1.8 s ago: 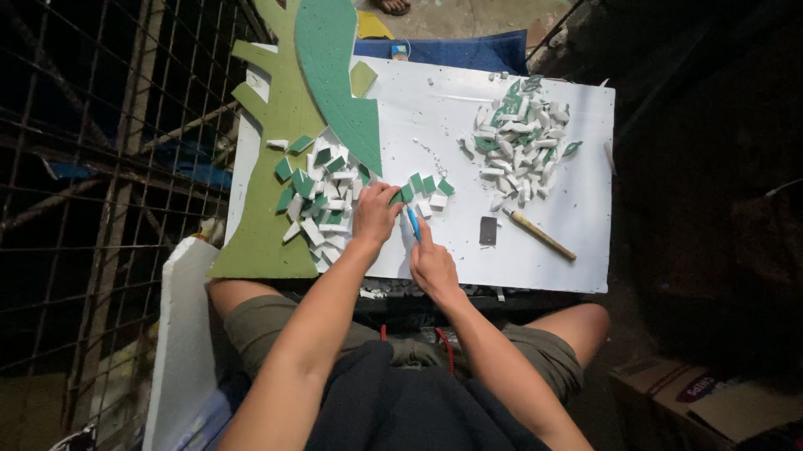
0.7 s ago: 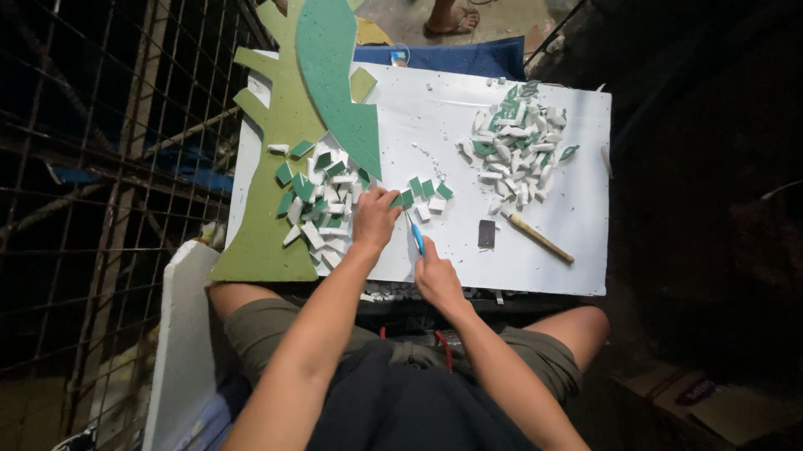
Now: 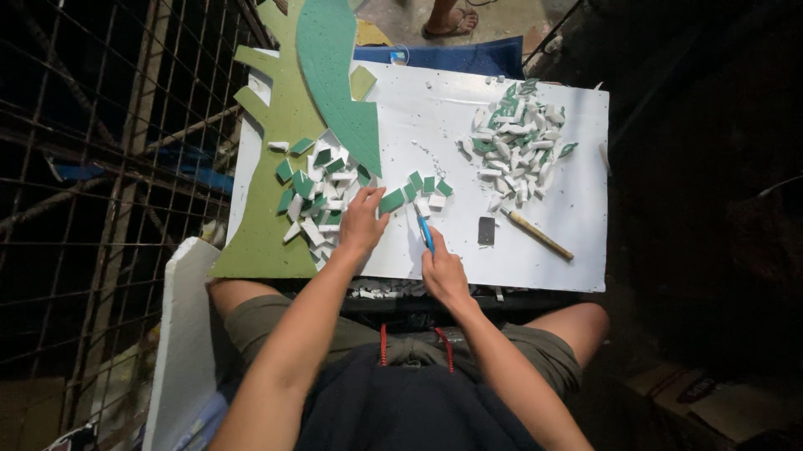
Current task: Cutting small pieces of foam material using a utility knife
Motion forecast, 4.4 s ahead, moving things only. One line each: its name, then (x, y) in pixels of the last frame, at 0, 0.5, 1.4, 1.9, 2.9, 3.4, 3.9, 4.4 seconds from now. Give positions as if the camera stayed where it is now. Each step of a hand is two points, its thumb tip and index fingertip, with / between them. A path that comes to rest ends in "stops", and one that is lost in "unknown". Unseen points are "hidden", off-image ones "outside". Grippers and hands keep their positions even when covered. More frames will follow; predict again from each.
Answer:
blue utility knife: (425, 231) (413, 224) (404, 224) (403, 223) (403, 224) (403, 223) (402, 218) (432, 252)
right hand: (427, 252)/(424, 228) (416, 246)/(414, 222) (410, 248)/(407, 225) (406, 247)/(405, 224) (407, 247)/(408, 223) (406, 247)/(407, 226) (405, 241)/(407, 227) (431, 273)/(432, 263)

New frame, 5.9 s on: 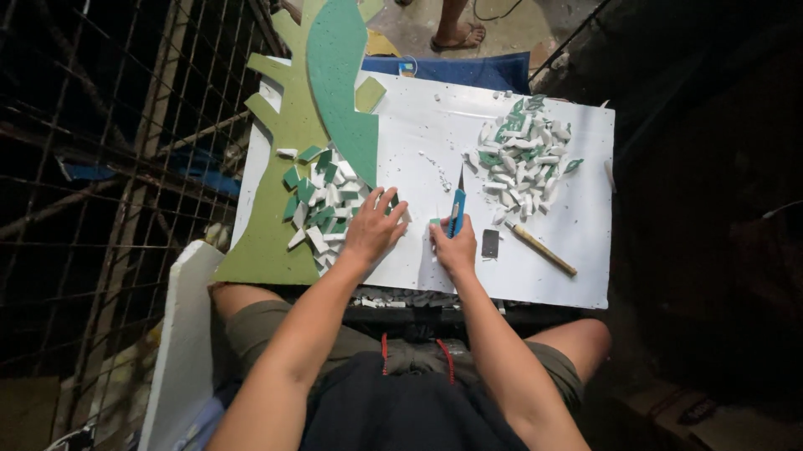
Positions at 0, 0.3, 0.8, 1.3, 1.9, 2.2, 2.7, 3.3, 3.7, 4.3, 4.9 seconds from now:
blue utility knife: (457, 210) (465, 217) (463, 223) (455, 218) (447, 235) (435, 239) (431, 237) (428, 229) (425, 215) stops
green-topped foam piece: (435, 224) (441, 228) (441, 234) (426, 227) (422, 224) (417, 211) (418, 210) (416, 210) (416, 198) stops
left hand: (403, 222)/(404, 204) (384, 214)/(382, 195) (406, 243)/(413, 226) (430, 232)/(421, 223) (422, 224)/(418, 215) (418, 211)/(414, 204) (420, 212)/(415, 203) (417, 212)/(415, 204) (415, 199)/(412, 192) stops
right hand: (429, 227)/(442, 224) (440, 232)/(450, 231) (443, 237)/(451, 237) (429, 233)/(442, 233) (445, 255)/(451, 236) (436, 261)/(438, 233) (432, 259)/(433, 233) (432, 251)/(430, 228) (431, 245)/(430, 216) stops

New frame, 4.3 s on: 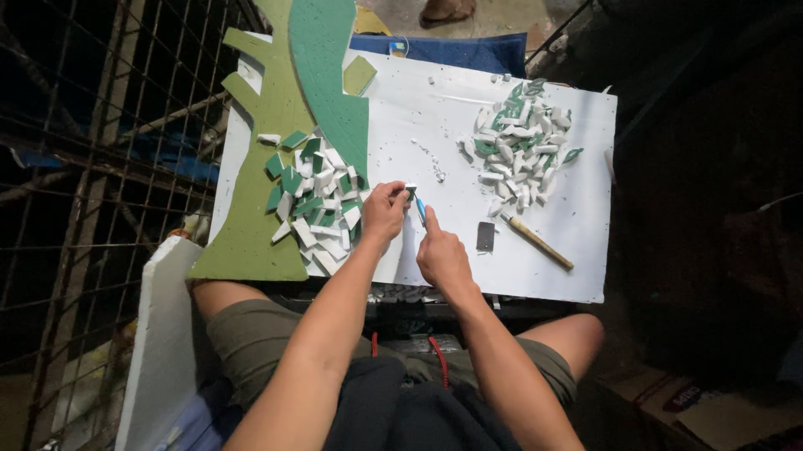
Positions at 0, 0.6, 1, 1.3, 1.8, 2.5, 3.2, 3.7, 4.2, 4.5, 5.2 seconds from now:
blue utility knife: (420, 209) (421, 214) (422, 213) (421, 212) (423, 216) (421, 218) (418, 217) (417, 219) (435, 225) (429, 225) (420, 222)
right hand: (429, 239)/(426, 208) (429, 242)/(427, 212) (429, 242)/(427, 210) (429, 241)/(427, 210) (429, 240)/(428, 212) (423, 238)/(424, 213) (418, 239)/(420, 213) (417, 241)/(419, 213) (434, 243)/(439, 224) (428, 240)/(434, 221) (420, 237)/(422, 219)

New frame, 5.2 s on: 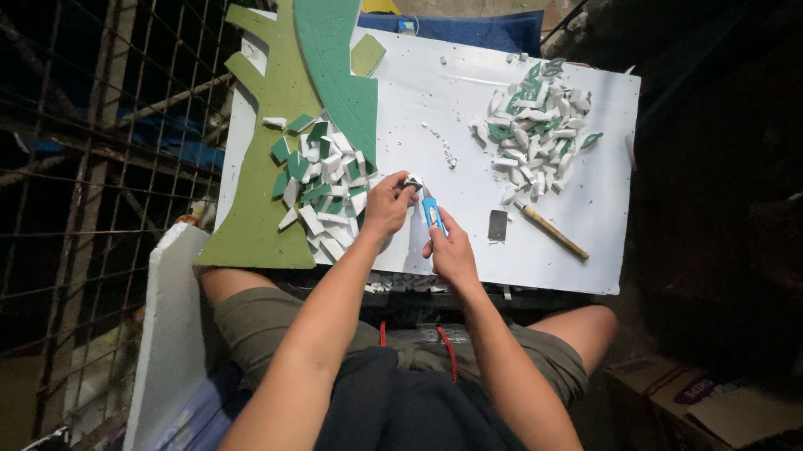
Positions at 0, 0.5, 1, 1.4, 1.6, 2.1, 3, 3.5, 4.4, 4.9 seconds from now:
blue utility knife: (432, 213) (428, 209) (458, 195) (453, 175) (483, 177) (443, 214) (429, 217) stops
right hand: (432, 228)/(434, 210) (431, 223)/(431, 206) (439, 210)/(449, 203) (430, 186)/(447, 181) (462, 185)/(476, 183) (439, 229)/(447, 205) (431, 242)/(434, 207) (432, 241)/(433, 206) (433, 218)/(435, 206) (431, 219)/(431, 206)

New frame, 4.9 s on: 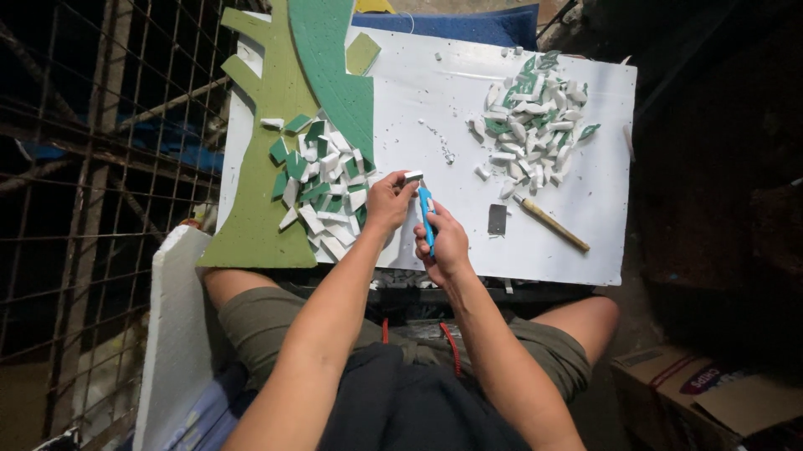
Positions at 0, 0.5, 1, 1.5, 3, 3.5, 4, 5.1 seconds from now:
right hand: (430, 213)/(429, 200) (429, 214)/(429, 200) (427, 216)/(429, 199) (428, 210)/(428, 194) (426, 214)/(428, 197) (440, 240)/(443, 214) (430, 231)/(430, 196) (427, 223)/(428, 194)

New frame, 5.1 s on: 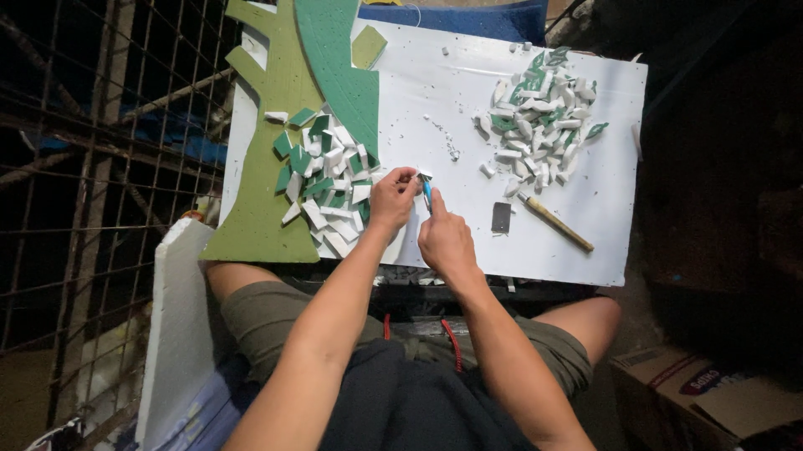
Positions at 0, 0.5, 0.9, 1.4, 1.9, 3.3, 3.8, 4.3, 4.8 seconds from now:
blue utility knife: (428, 195) (429, 197) (458, 162) (461, 155) (473, 182) (435, 210) (433, 206) (451, 225) (464, 216)
right hand: (432, 221)/(433, 191) (433, 221)/(436, 194) (444, 182)/(453, 171) (444, 173)/(453, 162) (470, 198)/(478, 183) (439, 234)/(441, 204) (438, 230)/(439, 201) (453, 247)/(455, 217) (455, 227)/(461, 216)

